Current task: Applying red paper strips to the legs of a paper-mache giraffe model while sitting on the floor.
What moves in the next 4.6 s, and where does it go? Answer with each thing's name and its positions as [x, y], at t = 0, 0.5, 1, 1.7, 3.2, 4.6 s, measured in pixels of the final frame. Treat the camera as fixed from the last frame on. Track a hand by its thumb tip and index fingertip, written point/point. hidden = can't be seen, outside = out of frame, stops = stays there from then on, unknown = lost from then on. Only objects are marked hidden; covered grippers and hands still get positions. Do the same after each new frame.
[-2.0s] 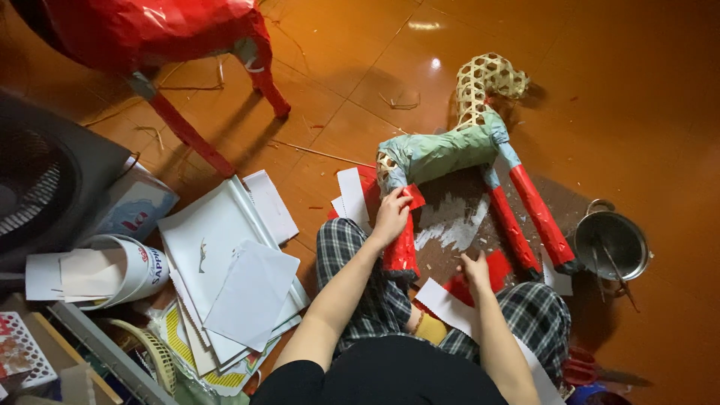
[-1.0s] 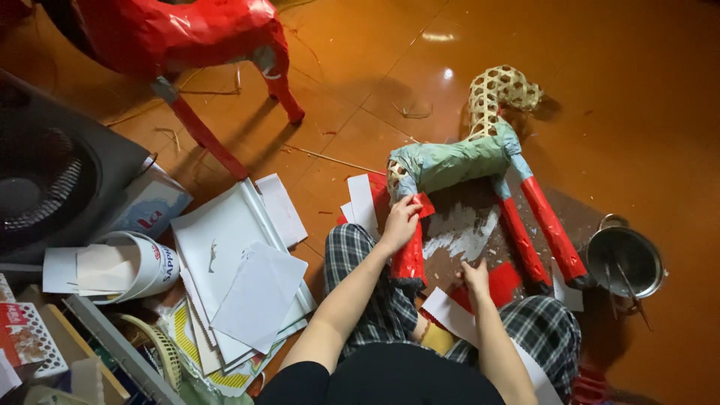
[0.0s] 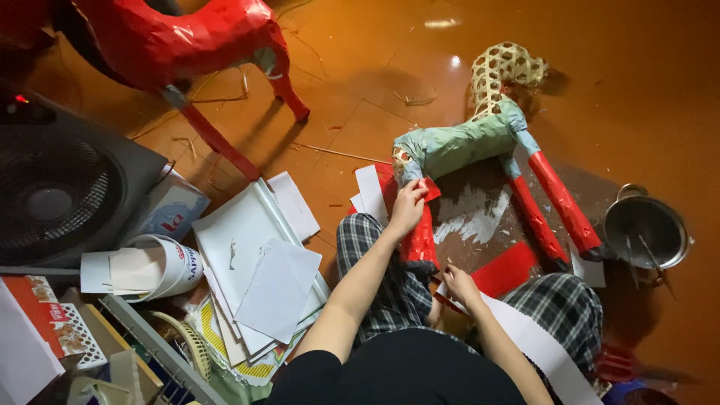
right hand: [439, 275]/[442, 266] [441, 272]/[441, 267] [440, 274]/[443, 269] [488, 195]/[496, 171] [437, 244]/[439, 252] [421, 198]/[422, 201]

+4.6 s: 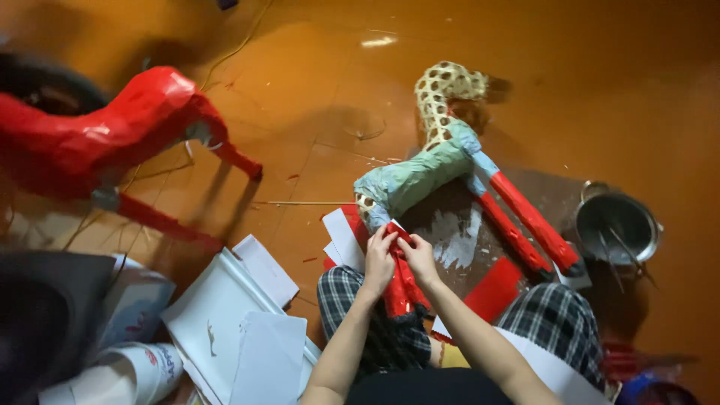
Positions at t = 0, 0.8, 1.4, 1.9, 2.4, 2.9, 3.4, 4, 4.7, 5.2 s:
woven bamboo giraffe model with red legs: [419, 178] [429, 178] [435, 174] [423, 171] [341, 179] [269, 179] [281, 184] [275, 175] [269, 178] [269, 178]
short red paper strip: [397, 234] [393, 244] [402, 244] [387, 220] hidden hidden hidden hidden hidden hidden
red paper strip with white back: [529, 354] [529, 354] [529, 354] [529, 354] [529, 354] [529, 354] [529, 354] [529, 354] [529, 354] [469, 325]
left hand: [387, 247]/[399, 233] [407, 240]/[403, 237] [412, 236]/[397, 243] [389, 218]/[388, 204] [375, 267]/[350, 227] [328, 274]/[279, 243] [319, 256]/[292, 238] [305, 247]/[295, 235] [325, 280]/[315, 265] [397, 288]/[402, 284]
right hand: [396, 238]/[397, 240] [388, 241]/[385, 239] [394, 247]/[387, 242] [365, 270]/[388, 235] [383, 247]/[385, 214] [359, 262]/[361, 211] [349, 259]/[351, 212] [346, 250]/[352, 207] [384, 267]/[374, 242] [477, 314]/[485, 307]

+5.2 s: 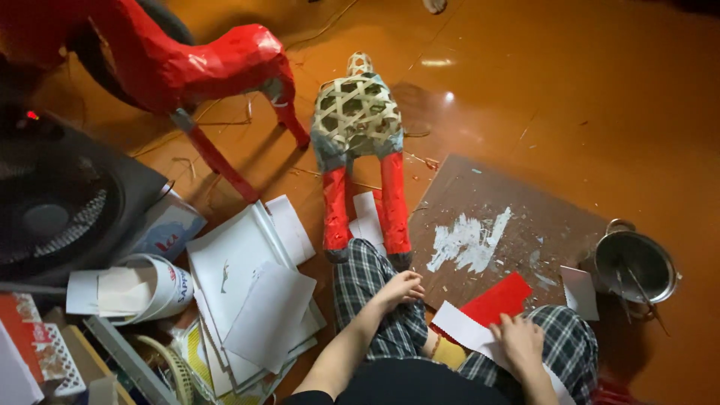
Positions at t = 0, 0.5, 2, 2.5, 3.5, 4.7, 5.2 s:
red paper strip with white back: [478, 335] [463, 322] [524, 316] [526, 320] [534, 314] [519, 292] [575, 167]
left hand: [419, 279]/[423, 279] [430, 289]/[433, 287] [480, 194]/[502, 193] [419, 283]/[424, 285] [429, 286]/[433, 285] [471, 283]/[476, 284] [482, 220]/[487, 216]
right hand: [490, 326]/[499, 323] [473, 336]/[478, 341] [543, 327]/[539, 329] [542, 322]/[538, 329] [551, 313]/[548, 317] [530, 272]/[521, 253] unknown

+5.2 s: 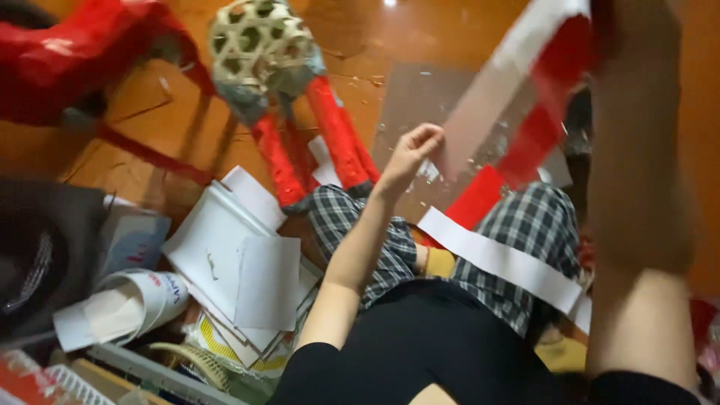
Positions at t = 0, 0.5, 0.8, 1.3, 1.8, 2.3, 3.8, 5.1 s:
red paper strip with white back: [523, 45] [525, 37] [515, 68] [466, 193] [456, 225] [458, 210] [447, 232] [423, 229]
left hand: [444, 138]/[447, 133] [445, 145]/[451, 145] [449, 156]/[453, 155] [436, 187]/[436, 164] [444, 229]/[444, 221] [442, 230]/[443, 226] [434, 223]/[436, 221] [429, 214]/[430, 214]

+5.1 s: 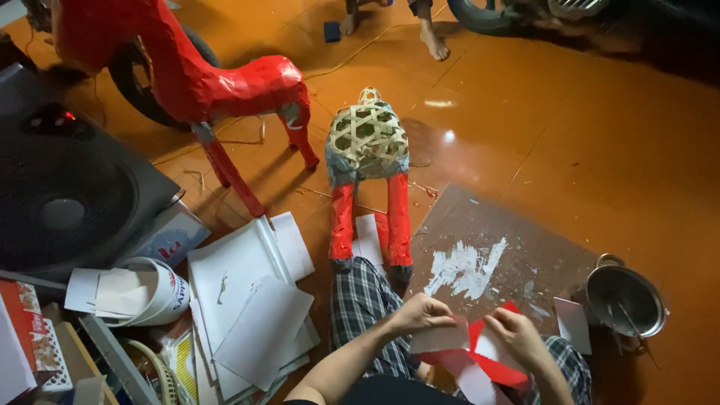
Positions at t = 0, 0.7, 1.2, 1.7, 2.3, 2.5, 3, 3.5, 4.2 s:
red paper strip with white back: [441, 335] [464, 296] [476, 299] [460, 298] [448, 296] [450, 291] [447, 298] stops
red paper strip with white back: [495, 351] [473, 328] [476, 305] [478, 288] [456, 292] [458, 287] [459, 289] hidden hidden
thin glue brush: [614, 326] [614, 326] [614, 326] [614, 326] [626, 322] [562, 319] [466, 250] [464, 352] [464, 248]
left hand: [452, 323]/[452, 323] [458, 281]/[462, 278] [452, 297]/[461, 299] [435, 336]/[428, 325] [432, 329]/[425, 324] [435, 330]/[429, 321] [432, 347]/[430, 340] [434, 329]/[428, 333] [429, 338]/[427, 341]
right hand: [488, 321]/[485, 327] [475, 306]/[482, 292] [470, 296]/[472, 278] [547, 318]/[554, 308] [575, 361]/[587, 357] [542, 348]/[540, 337] [476, 302]/[470, 284] outside/[460, 390] [465, 291]/[463, 274]

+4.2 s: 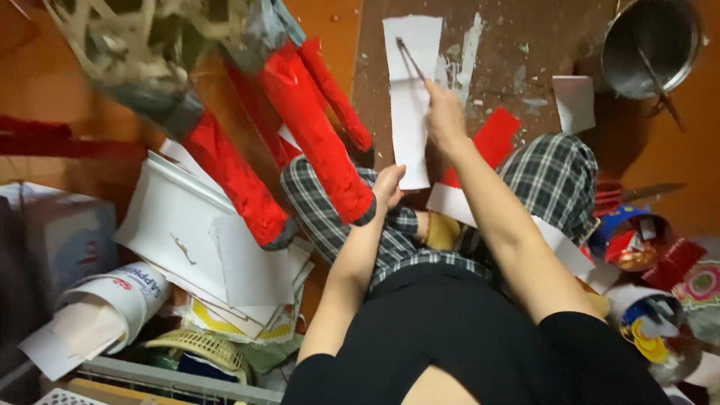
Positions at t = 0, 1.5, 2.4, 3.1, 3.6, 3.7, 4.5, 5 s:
red paper strip with white back: [409, 104] [417, 116] [422, 102] [352, 229] [258, 84] [235, 58] [226, 61] [255, 60]
thin glue brush: [413, 63] [660, 90] [660, 90] [660, 90] [660, 90] [660, 90] hidden hidden
left hand: [408, 162]/[407, 161] [426, 186]/[417, 172] [427, 139]/[419, 135] [237, 213]/[247, 193] [225, 148]/[239, 146] [197, 145]/[217, 130] [213, 105]/[197, 98] [186, 43]/[197, 52]
right hand: [432, 102]/[423, 78] [419, 115]/[402, 108] [492, 118]/[499, 111] [462, 268]/[462, 256] [260, 84]/[267, 85] [236, 12]/[227, 8] [257, 7]/[245, 14] [277, 27]/[282, 38]

